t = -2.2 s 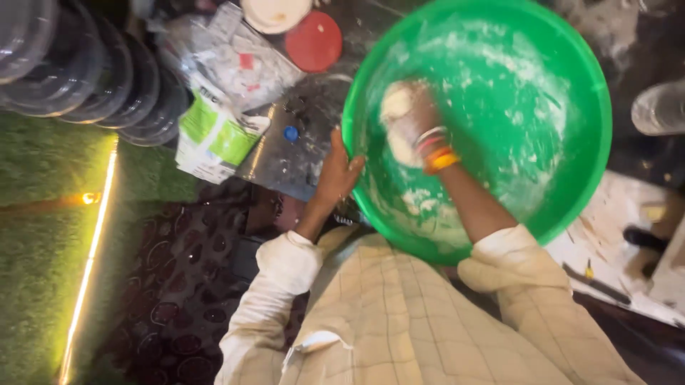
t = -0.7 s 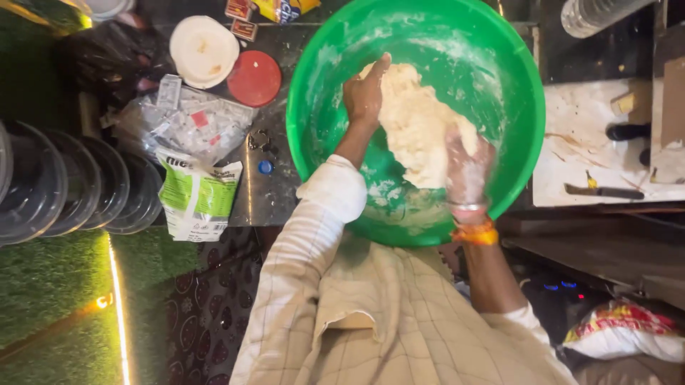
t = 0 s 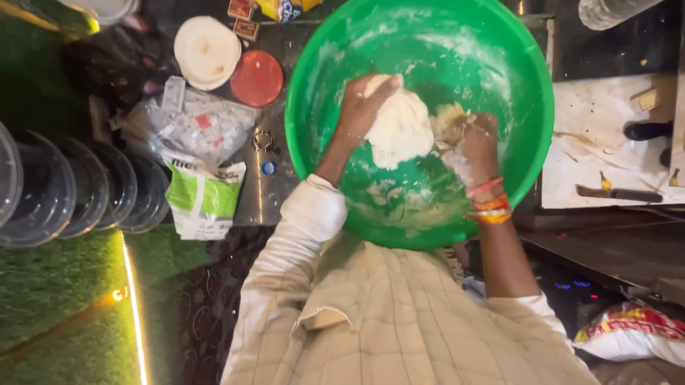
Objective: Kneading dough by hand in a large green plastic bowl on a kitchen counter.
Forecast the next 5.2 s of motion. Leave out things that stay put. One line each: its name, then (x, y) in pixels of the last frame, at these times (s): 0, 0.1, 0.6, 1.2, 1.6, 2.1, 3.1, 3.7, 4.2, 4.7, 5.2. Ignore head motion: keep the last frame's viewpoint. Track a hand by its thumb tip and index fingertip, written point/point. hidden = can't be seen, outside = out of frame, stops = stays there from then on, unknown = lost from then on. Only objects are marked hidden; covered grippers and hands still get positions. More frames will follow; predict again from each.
pale wheat dough: (400, 126) (402, 134) (395, 141) (427, 148) (438, 179) (429, 161) (383, 129) (412, 152) (398, 150) (400, 146) (408, 155)
left hand: (389, 83)/(389, 88) (399, 88)/(399, 94) (391, 86)/(395, 92) (383, 76)/(379, 97) (367, 83)/(352, 98) (411, 140)/(411, 141) (383, 152)/(353, 118) (422, 190)/(415, 173) (414, 193)/(406, 165) (424, 159)/(432, 156) (426, 168)/(421, 176)
right hand: (433, 153)/(436, 136) (436, 150)/(442, 125) (426, 131)/(445, 91) (471, 115)/(462, 108) (491, 141)/(479, 131) (463, 129)/(456, 122) (475, 129)/(478, 122) (457, 136)/(460, 125) (446, 148)/(451, 132) (446, 151)/(454, 139) (468, 140)/(473, 145)

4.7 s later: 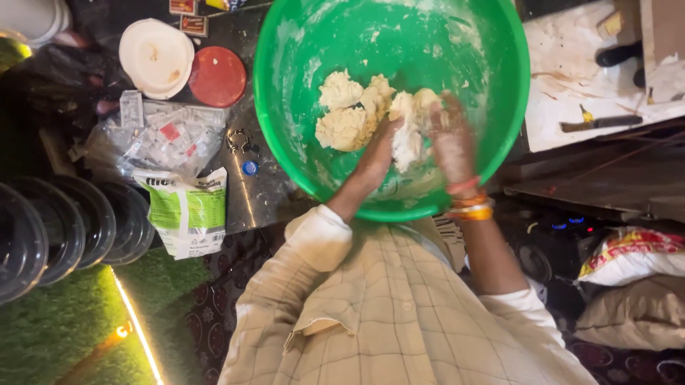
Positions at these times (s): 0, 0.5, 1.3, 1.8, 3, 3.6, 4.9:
pale wheat dough: (375, 115) (395, 133) (381, 180) (312, 128) (345, 179) stops
yellow Best Choice oil pouch: (225, 3) (225, 3) (225, 3) (225, 3) outside (472, 139) (458, 124)
left hand: (402, 126)/(411, 120) (406, 140)/(402, 148) (386, 182)/(361, 168) (170, 18)/(164, 14) outside (429, 157)/(427, 151) (463, 174)/(448, 132)
right hand: (425, 113)/(431, 98) (446, 96)/(453, 99) (406, 161)/(410, 139) (370, 114)/(372, 95) (323, 36)/outside (465, 185)/(479, 120) (437, 176)/(449, 134)

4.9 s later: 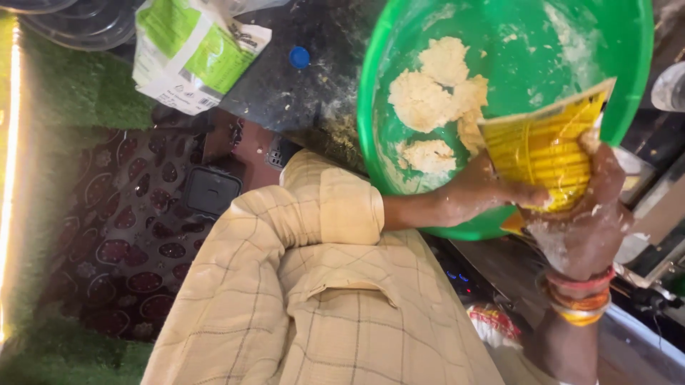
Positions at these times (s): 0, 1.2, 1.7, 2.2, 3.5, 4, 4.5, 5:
yellow Best Choice oil pouch: (544, 152) hidden hidden (569, 196) (579, 203) (569, 140) (543, 145) (522, 149)
left hand: (539, 193)/(552, 149) (441, 51)/(439, 31) (441, 49)/(438, 28) (440, 49)/(438, 26) (438, 47)/(436, 29) (431, 46)/(430, 28) (432, 46)/(431, 28) (437, 55)/(436, 41)

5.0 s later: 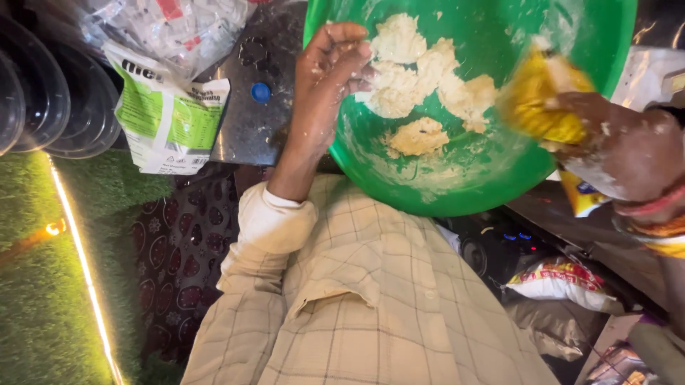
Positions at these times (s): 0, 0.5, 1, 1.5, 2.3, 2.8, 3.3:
yellow Best Choice oil pouch: (493, 101) (480, 109) (460, 127) (490, 113) (461, 140) (511, 104) outside
left hand: (363, 47)/(359, 33) (444, 108)/(438, 86) (444, 80)/(431, 47) (424, 152)/(408, 148) (436, 84)/(438, 54) (515, 26)/(503, 8) outside

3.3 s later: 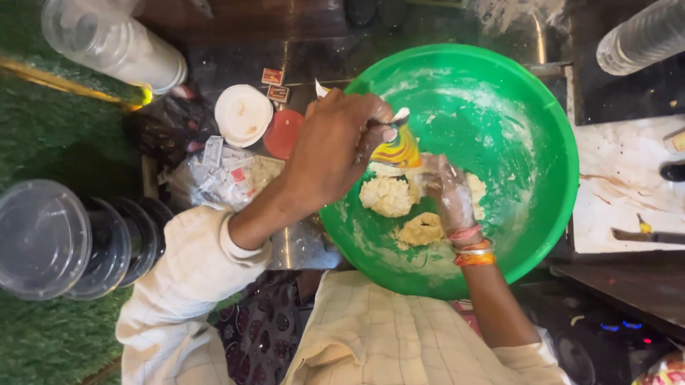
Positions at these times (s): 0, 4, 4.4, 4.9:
pale wheat dough: (401, 201) (408, 201) (418, 216) (401, 187)
yellow Best Choice oil pouch: (394, 144) (247, 55) (220, 70) (220, 70)
left hand: (390, 131)/(386, 120) (224, 28)/(215, 29) (405, 208)/(412, 147) (397, 210)/(403, 167)
right hand: (441, 159)/(418, 153) (397, 211)/(403, 200) (427, 228)/(457, 190) (410, 194)/(414, 168)

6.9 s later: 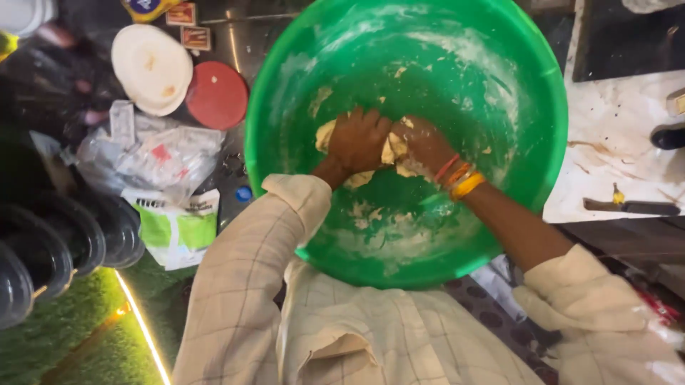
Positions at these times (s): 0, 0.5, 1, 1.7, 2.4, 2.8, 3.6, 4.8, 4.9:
pale wheat dough: (380, 148) (398, 133) (390, 162) (385, 133) (401, 101) (398, 126) (451, 209) (377, 218) (345, 198)
left hand: (390, 159)/(385, 117) (407, 158)/(397, 119) (379, 190)/(381, 148) (381, 133)/(374, 113) (365, 186)/(385, 128) (376, 163)/(386, 135) (319, 179)/(314, 161) (313, 162)/(304, 155) (319, 164)/(311, 157)
right hand: (397, 150)/(393, 124) (409, 130)/(417, 110) (418, 171)/(415, 137) (381, 135)/(391, 106) (422, 168)/(408, 134) (399, 142)/(414, 104) (439, 208)/(424, 203) (376, 222)/(359, 202) (355, 213)/(344, 188)

